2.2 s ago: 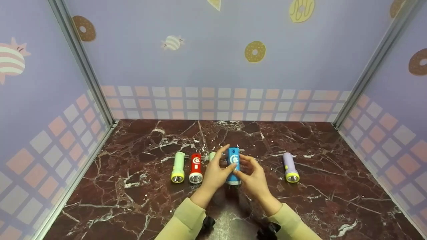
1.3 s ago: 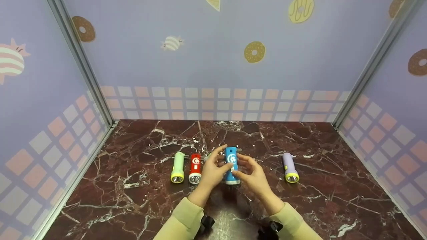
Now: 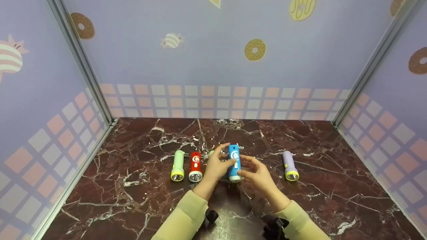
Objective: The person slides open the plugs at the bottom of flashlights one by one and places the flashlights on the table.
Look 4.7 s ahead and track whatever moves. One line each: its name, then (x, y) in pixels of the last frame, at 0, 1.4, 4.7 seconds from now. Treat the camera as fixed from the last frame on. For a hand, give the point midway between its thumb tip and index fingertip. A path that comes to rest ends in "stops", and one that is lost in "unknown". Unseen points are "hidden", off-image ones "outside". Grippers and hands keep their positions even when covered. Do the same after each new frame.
blue flashlight: (234, 163) (253, 161) (254, 169)
left hand: (231, 149) (248, 155) (251, 157)
right hand: (237, 161) (255, 158) (257, 161)

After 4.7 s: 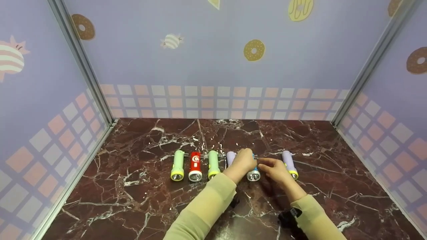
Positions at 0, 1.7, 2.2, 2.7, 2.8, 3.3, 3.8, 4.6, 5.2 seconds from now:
blue flashlight: (253, 168) (254, 159) stops
purple flashlight with yellow rim: (290, 165) (288, 165) (286, 165) (283, 160) (282, 159) (272, 153) (264, 153) (248, 156) (245, 159)
right hand: (257, 160) (287, 158) (284, 157) (281, 153) (281, 151) (272, 146) (263, 145) (247, 150) (245, 152)

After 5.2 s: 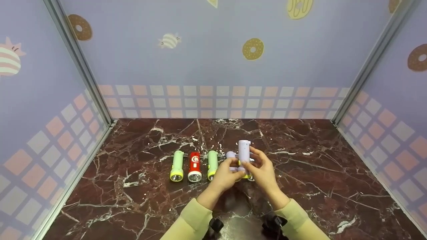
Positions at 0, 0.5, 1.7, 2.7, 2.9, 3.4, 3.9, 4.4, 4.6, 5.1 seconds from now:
purple flashlight with yellow rim: (244, 159) (243, 161) (234, 169) stops
left hand: (240, 164) (237, 165) (231, 153) stops
right hand: (244, 152) (242, 154) (233, 161) stops

